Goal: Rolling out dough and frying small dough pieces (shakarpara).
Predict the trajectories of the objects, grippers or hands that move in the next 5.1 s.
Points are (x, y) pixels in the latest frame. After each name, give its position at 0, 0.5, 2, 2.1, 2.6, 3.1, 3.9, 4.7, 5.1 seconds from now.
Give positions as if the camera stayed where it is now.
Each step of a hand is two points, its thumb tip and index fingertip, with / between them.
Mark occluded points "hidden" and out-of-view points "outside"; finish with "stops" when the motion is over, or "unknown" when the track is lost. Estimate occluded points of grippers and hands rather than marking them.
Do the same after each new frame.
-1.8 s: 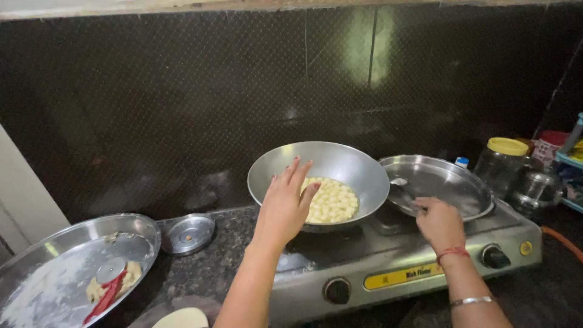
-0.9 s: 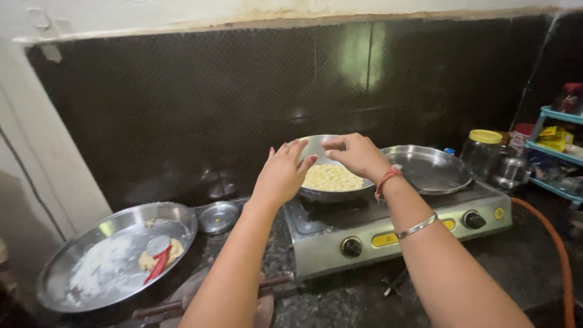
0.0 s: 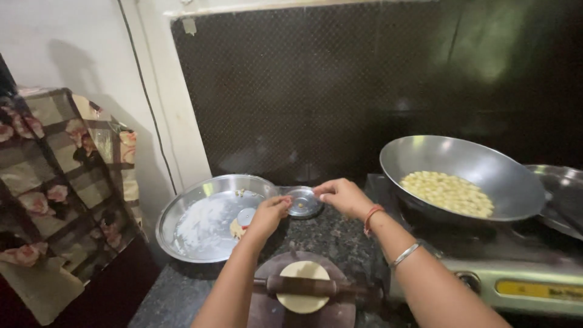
small fried dough piece: (301, 205) (301, 205) (289, 222) (283, 228) (280, 232) (280, 234) (293, 194) (296, 187) (301, 188)
left hand: (288, 202)/(292, 199) (274, 246)/(272, 238) (279, 233)/(273, 226) (279, 234)/(274, 226) (278, 234)/(275, 229) (278, 233)/(277, 234) (288, 192)/(291, 196) (295, 185)/(300, 192) (298, 187)/(302, 193)
right hand: (323, 198)/(316, 192) (288, 244)/(278, 229) (291, 222)/(291, 218) (286, 227)/(284, 224) (286, 232)/(284, 230) (285, 236)/(283, 232) (295, 197)/(294, 193) (295, 188)/(296, 183) (300, 188)/(302, 184)

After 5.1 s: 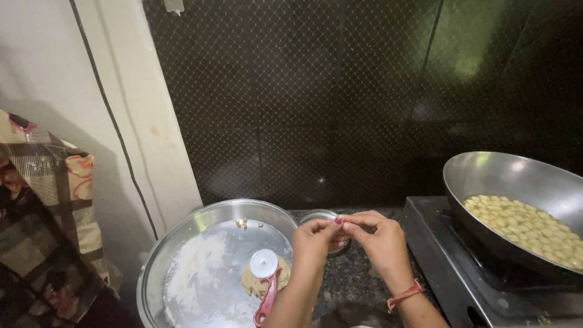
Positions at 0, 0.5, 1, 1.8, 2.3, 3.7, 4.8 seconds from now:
left hand: (336, 219)/(338, 226) (338, 222)/(335, 219) (340, 215)/(345, 215) (338, 209)/(343, 212) (332, 203)/(340, 217) (324, 223)/(337, 224) (317, 228)/(330, 227)
right hand: (346, 225)/(344, 217) (344, 232)/(338, 216) (346, 215)/(332, 210) (347, 218)/(345, 210) (349, 216)/(346, 211) (350, 226)/(342, 222) (345, 220)/(342, 224)

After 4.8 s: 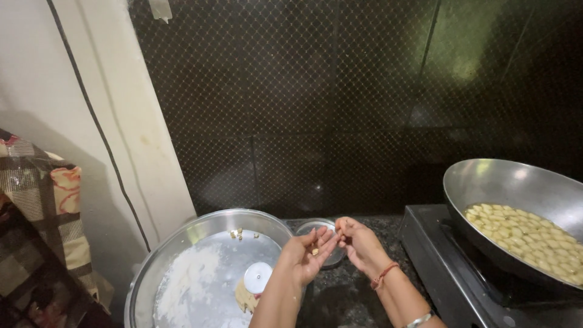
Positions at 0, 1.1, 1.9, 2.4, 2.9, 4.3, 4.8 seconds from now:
small fried dough piece: (338, 227) (327, 230) (331, 229) (331, 230) (325, 230) hidden hidden
left hand: (313, 231)/(326, 230) (308, 234)/(315, 232) (312, 238)/(318, 235) (307, 233)/(318, 237) (312, 237)/(317, 234) (293, 197)/(322, 210) (302, 202)/(325, 211)
right hand: (341, 223)/(338, 227) (338, 227)/(327, 226) (338, 227)/(330, 225) (337, 226)/(328, 228) (333, 225)/(327, 225) (320, 218)/(328, 213) (320, 225)/(322, 212)

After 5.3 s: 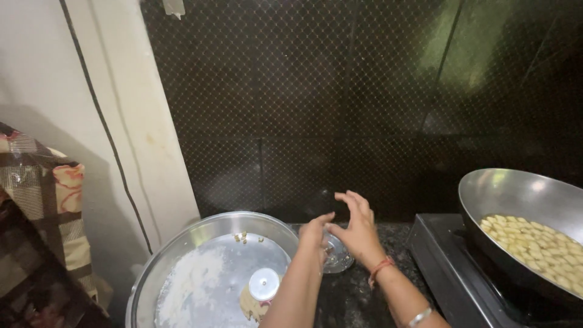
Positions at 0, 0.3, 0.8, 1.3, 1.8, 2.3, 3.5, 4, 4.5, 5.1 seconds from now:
left hand: (330, 212)/(329, 221) (345, 207)/(339, 198) (350, 216)/(359, 211) (328, 219)/(354, 223) (325, 260)/(359, 257) outside/(325, 276) outside outside outside outside
right hand: (329, 225)/(338, 196) (353, 206)/(330, 210) (363, 218)/(350, 237) (356, 232)/(350, 242) (339, 276)/(336, 241) outside outside outside outside outside

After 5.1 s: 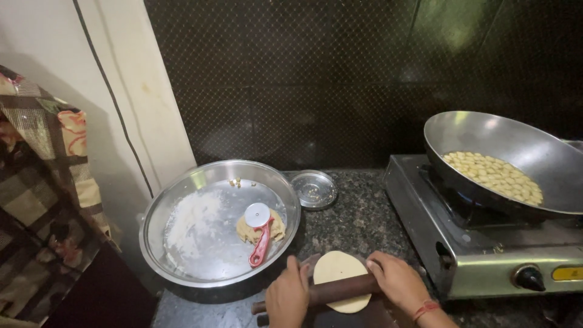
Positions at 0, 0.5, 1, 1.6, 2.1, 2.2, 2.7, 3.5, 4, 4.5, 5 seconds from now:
wooden rolling pin: (343, 290) (339, 267) (339, 273) (341, 282) (343, 292) (343, 295) (337, 306) (344, 315) (334, 291) (328, 260) (335, 272)
left hand: (305, 267)/(295, 267) (298, 240)/(299, 220) (299, 252)/(303, 230) (298, 268)/(300, 244) (305, 277)/(299, 259) (303, 281)/(299, 268) (299, 291)/(292, 287) (301, 289)/(296, 279) (289, 283)/(279, 270) (283, 239)/(282, 220) (295, 258)/(287, 242)
right hand: (369, 265)/(371, 267) (369, 236)/(368, 229) (366, 242)/(368, 233) (370, 255)/(372, 247) (376, 266)/(379, 260) (379, 269)/(380, 262) (362, 274)/(370, 265) (332, 258)/(334, 258) (365, 254)/(368, 258) (354, 222)/(353, 215) (366, 240)/(364, 233)

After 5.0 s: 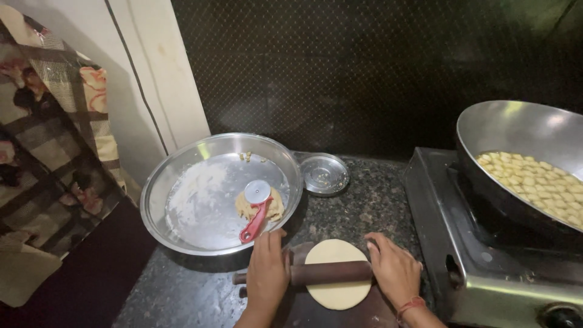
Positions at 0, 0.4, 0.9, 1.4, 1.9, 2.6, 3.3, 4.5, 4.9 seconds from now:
wooden rolling pin: (332, 273) (331, 292) (332, 313) outside (330, 286) (326, 269) (328, 288) outside (346, 327)
flat dough disc: (338, 274) (338, 274) (337, 273) (331, 281) (333, 289) (333, 289) (333, 289) (337, 301) (333, 289)
left hand: (288, 252)/(281, 234) (287, 270)/(281, 269) (284, 284)/(280, 282) (289, 295)/(285, 294) (274, 267)/(269, 238) (282, 255)/(282, 239) (279, 280)/(279, 267) (297, 315)/(284, 323) (291, 296)/(279, 310)
right hand: (371, 245)/(370, 237) (372, 266)/(374, 263) (340, 253)/(351, 236) (351, 262)/(354, 253) (372, 254)/(375, 247) (360, 231)/(363, 222) (365, 256)/(369, 247) (336, 290)/(340, 280) (377, 300)/(383, 295)

